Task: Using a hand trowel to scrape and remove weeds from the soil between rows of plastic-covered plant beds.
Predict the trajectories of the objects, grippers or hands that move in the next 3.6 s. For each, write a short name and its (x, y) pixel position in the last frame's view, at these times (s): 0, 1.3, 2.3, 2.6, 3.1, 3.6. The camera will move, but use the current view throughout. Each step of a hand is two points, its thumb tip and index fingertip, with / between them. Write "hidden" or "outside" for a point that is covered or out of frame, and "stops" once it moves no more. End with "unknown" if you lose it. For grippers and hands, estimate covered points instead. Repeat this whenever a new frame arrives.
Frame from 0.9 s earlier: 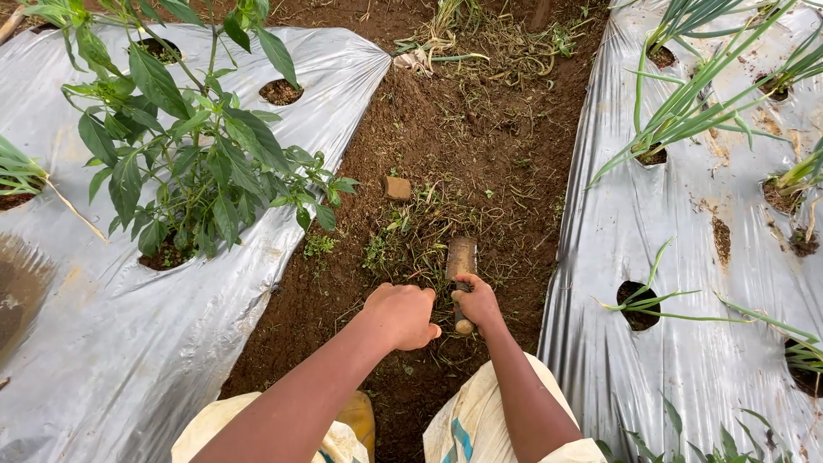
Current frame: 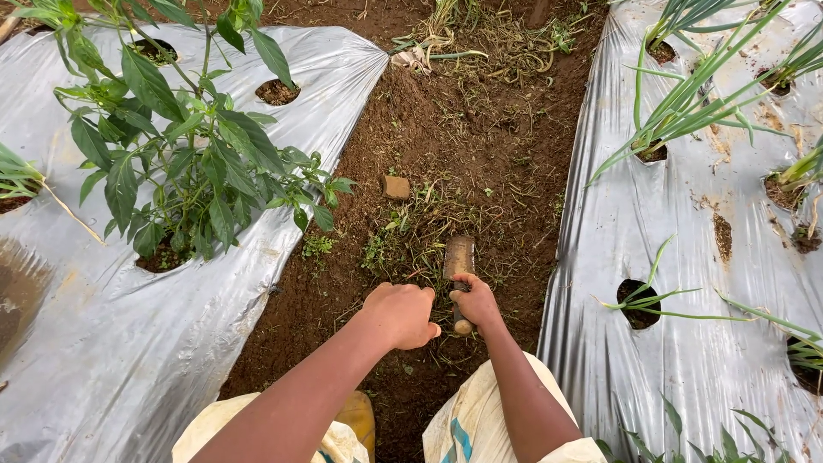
metal hand trowel: (460, 273) (481, 272) (476, 292) (460, 290) (466, 228) (485, 275)
clump of pulled weeds: (428, 240) (426, 239) (419, 246) (415, 240) (400, 188) (406, 196)
left hand: (433, 328)/(427, 298) (391, 284)/(363, 262) (416, 341)/(384, 296) (414, 315)/(388, 297) (394, 234)/(365, 212) (383, 294)/(386, 299)
right hand: (452, 297)/(453, 280) (490, 301)/(492, 289) (478, 317)/(481, 303) (464, 310)/(467, 291) (463, 255)/(467, 249) (494, 296)/(499, 288)

